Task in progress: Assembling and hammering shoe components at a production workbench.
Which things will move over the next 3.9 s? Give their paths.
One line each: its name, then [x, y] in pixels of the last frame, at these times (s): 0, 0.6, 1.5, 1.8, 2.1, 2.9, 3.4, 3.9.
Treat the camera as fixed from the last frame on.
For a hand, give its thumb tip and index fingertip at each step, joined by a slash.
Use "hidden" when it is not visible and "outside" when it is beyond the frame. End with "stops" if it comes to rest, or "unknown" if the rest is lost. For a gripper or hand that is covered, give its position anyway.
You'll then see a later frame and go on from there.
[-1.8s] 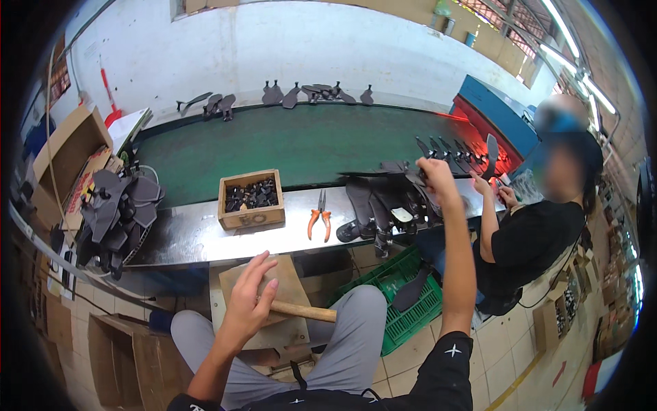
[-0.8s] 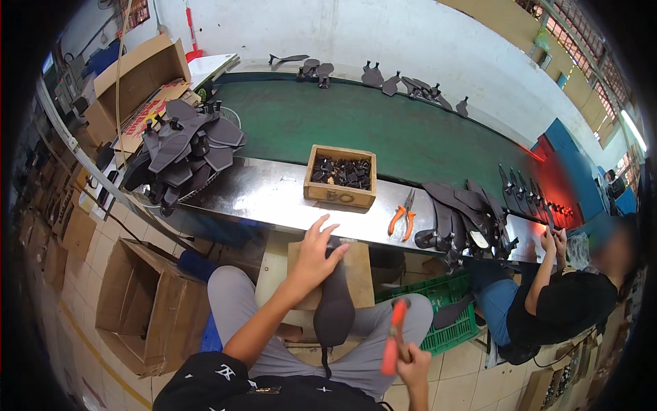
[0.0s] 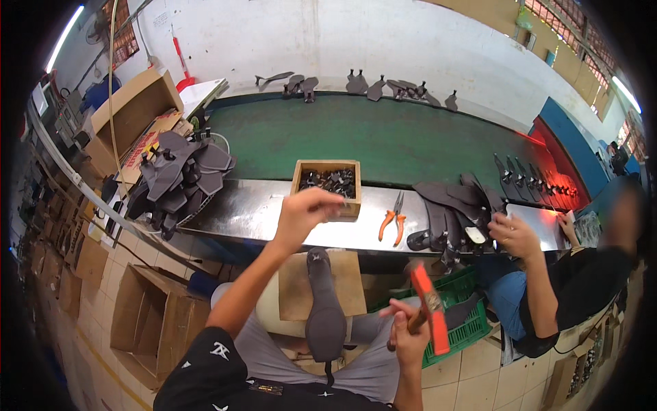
red-headed hammer with wooden handle: [422, 315] [456, 354] [442, 329] [425, 325] [410, 333] [399, 324] [395, 319] [360, 251]
small black heel tip: hidden hidden hidden [357, 315] [331, 333] [337, 335] [333, 329] [332, 258]
left hand: [333, 208]/[339, 199] [330, 186]/[333, 177] [339, 219]/[346, 210] [339, 329]/[347, 321] [307, 346]/[315, 338] [325, 347]/[327, 341] [312, 327]/[317, 314] [334, 265]/[330, 250]
right hand: [398, 312]/[393, 302] [435, 343]/[422, 348] [415, 316]/[410, 310] [372, 327]/[372, 305] [353, 344]/[354, 322] [344, 342]/[349, 324] [333, 338]/[341, 321] [336, 266]/[340, 253]

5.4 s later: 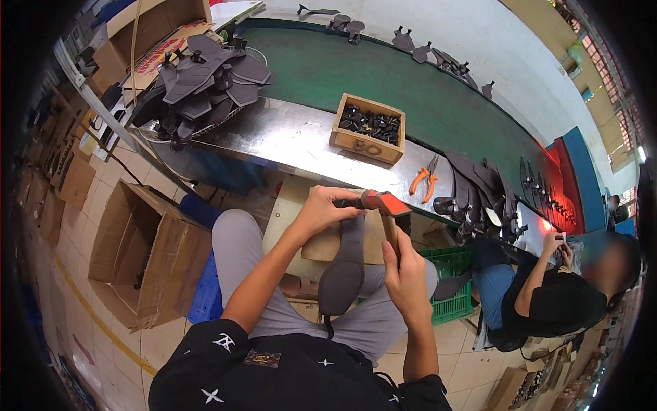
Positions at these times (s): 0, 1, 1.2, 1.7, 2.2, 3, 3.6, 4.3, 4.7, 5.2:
red-headed hammer with wooden handle: [389, 224] [431, 232] [364, 231] [351, 250] [351, 250] [351, 250] [351, 250] [351, 250] [351, 250] [361, 255]
dark gray heeled shoe sole: [346, 262] [347, 282] [339, 324] [326, 368] [325, 350] [154, 123] [154, 117] stops
dark gray heeled shoe sole: hidden hidden hidden hidden hidden hidden hidden hidden [507, 190] [466, 213]
small black heel tip: [356, 203] [356, 237] [352, 274] [375, 333] [374, 330] hidden hidden hidden hidden hidden
square wooden block: [344, 234] [344, 234] [344, 234] [344, 234] [344, 234] [344, 234] [349, 226] [357, 230] [351, 228] [351, 228]
left hand: [357, 214]/[359, 199] [352, 250]/[360, 239] [346, 296]/[352, 295] [350, 354]/[353, 360] [366, 347]/[366, 356] [153, 112]/[151, 107] [323, 193]/[327, 184] [314, 187]/[319, 188] [307, 160]/[308, 141] [393, 199]/[404, 170]
right hand: [386, 250]/[393, 232] [415, 250]/[420, 232] [374, 251]/[376, 223] [367, 345]/[362, 323] [364, 350]/[372, 318] [414, 256]/[408, 263] [393, 235]/[362, 230] [397, 224]/[388, 223] [527, 197]/[522, 204] [513, 164]/[501, 163]

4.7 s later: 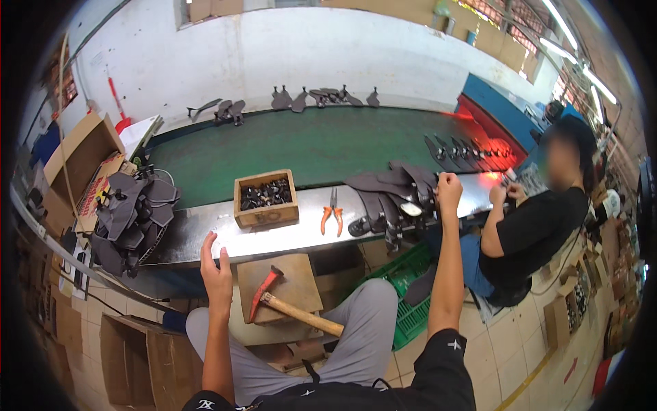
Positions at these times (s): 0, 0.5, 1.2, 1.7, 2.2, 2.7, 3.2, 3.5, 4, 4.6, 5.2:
red-headed hammer with wooden handle: [284, 307] [299, 306] [317, 303] [402, 329] [403, 308] [360, 263] [332, 279] [321, 260] [287, 255] [279, 272] [299, 278]
dark gray heeled shoe sole: [419, 177] [376, 223] [249, 341] [275, 310] [275, 310] [275, 310] [275, 310] [278, 311] [290, 322] stops
small black heel tip: hidden hidden hidden hidden hidden [281, 253] [291, 290] [288, 274] [276, 270] [268, 274] [278, 272]
left hand: [222, 249]/[217, 235] [280, 252]/[267, 228] [243, 307]/[210, 270] [265, 227]/[260, 217] [267, 188]/[268, 182] [272, 258]/[275, 259] [276, 294]/[279, 287] [275, 279]/[265, 267] [281, 279]/[274, 269] stops
right hand: [439, 170]/[440, 178] [400, 154]/[391, 159] [337, 316]/[344, 312] [384, 337]/[383, 335] [382, 308]/[380, 302] [328, 272]/[325, 254] [293, 299]/[294, 288] [293, 279]/[296, 274] [281, 272]/[280, 263] [285, 282]/[279, 268] [307, 302]/[300, 277]

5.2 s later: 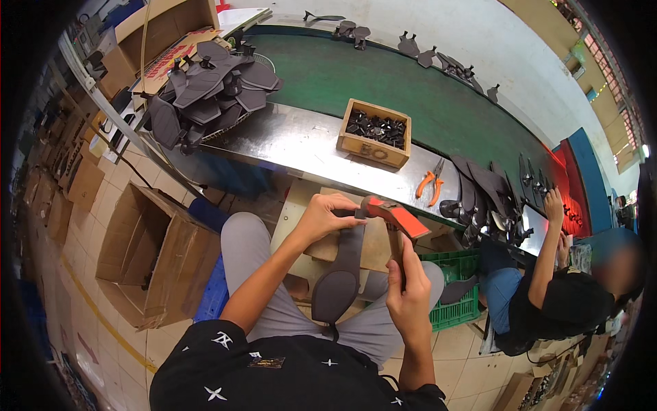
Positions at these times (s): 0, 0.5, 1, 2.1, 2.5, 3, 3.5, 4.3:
red-headed hammer with wooden handle: [394, 234] [383, 235] [424, 239] [368, 249] [368, 249] [368, 249] [368, 249] [363, 254]
dark gray heeled shoe sole: [342, 270] [343, 270] [344, 273] [325, 386] [324, 385] [308, 281] [267, 126] [267, 141]
dark gray heeled shoe sole: hidden hidden hidden hidden hidden hidden [508, 200] [314, 273]
small black heel tip: [359, 214] [354, 214] [362, 225] [371, 360] [370, 359] hidden hidden hidden
left hand: [356, 224]/[359, 210] [357, 233]/[339, 176] [356, 229]/[362, 218] [344, 373]/[332, 372] [343, 371]/[326, 366] [308, 279]/[318, 260] [282, 137]/[283, 123] [340, 221]/[331, 182]
right hand: [388, 263]/[398, 235] [391, 262]/[393, 226] [411, 267]/[423, 241] [365, 382]/[365, 348] [366, 379]/[364, 348] [430, 246]/[426, 244] [516, 214]/[525, 214] [380, 283]/[397, 251]

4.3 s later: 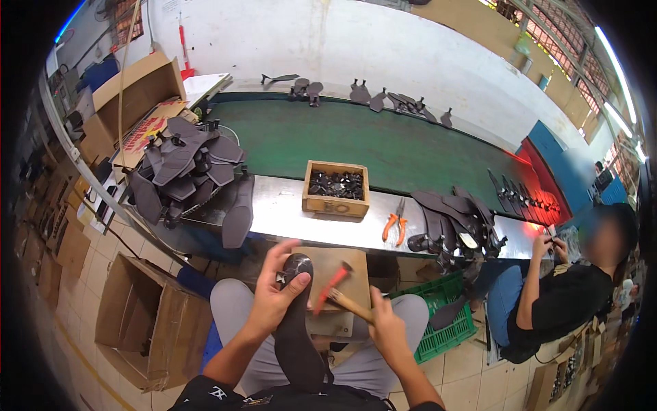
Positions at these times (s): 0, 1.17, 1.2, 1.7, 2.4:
red-headed hammer with wooden handle: [344, 301] [428, 317] [428, 315] [439, 290] [376, 249]
dark gray heeled shoe sole: [295, 324] [331, 293] [331, 293] [331, 293] [323, 300]
small black heel tip: hidden [360, 181] [365, 185] [384, 281] [346, 250]
left hand: [309, 276]/[297, 244] [361, 185]/[359, 179] [365, 191]/[363, 183] [374, 288]/[378, 280] [336, 260]/[335, 244]
right hand: [365, 324]/[375, 292] [408, 310]/[405, 304] [408, 307]/[406, 299] [401, 293]/[398, 275] [354, 256]/[355, 246]

